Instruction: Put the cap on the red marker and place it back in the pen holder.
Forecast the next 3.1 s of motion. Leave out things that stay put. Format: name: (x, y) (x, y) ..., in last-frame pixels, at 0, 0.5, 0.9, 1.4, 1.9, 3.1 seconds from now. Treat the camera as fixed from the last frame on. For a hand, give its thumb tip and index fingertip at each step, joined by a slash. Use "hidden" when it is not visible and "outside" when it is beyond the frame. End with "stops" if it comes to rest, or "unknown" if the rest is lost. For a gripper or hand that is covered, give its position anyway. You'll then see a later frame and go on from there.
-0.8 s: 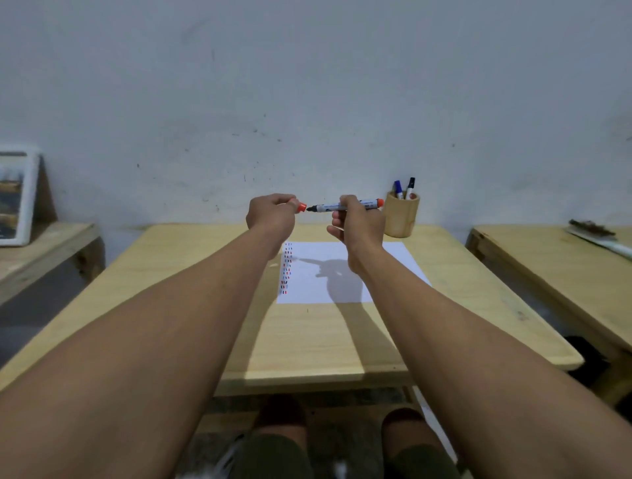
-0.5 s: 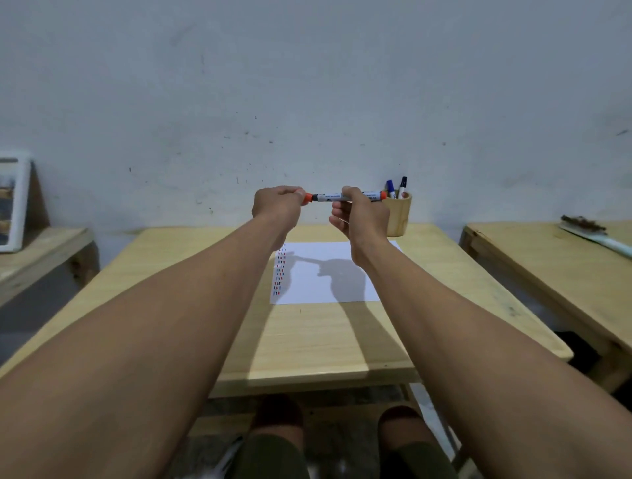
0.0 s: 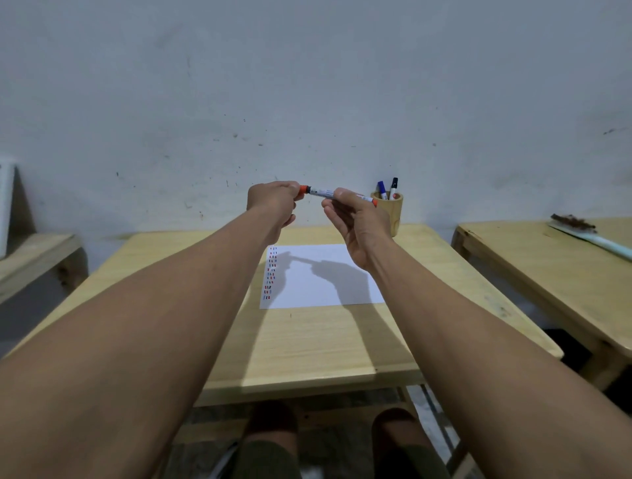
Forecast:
red marker: (341, 197) (330, 206) (362, 206) (397, 173) (388, 184) (379, 194)
red marker cap: (301, 189) (308, 189) (343, 173) (404, 143) (392, 160) (379, 180)
left hand: (295, 186)/(301, 186) (304, 183)/(310, 180) (340, 163)/(341, 154) (378, 210)/(359, 192) (388, 213)/(377, 210) (384, 220)/(366, 205)
right hand: (334, 195)/(334, 196) (333, 209)/(333, 208) (358, 200)/(357, 198) (396, 173)/(396, 170) (387, 187)/(389, 183) (398, 181)/(406, 178)

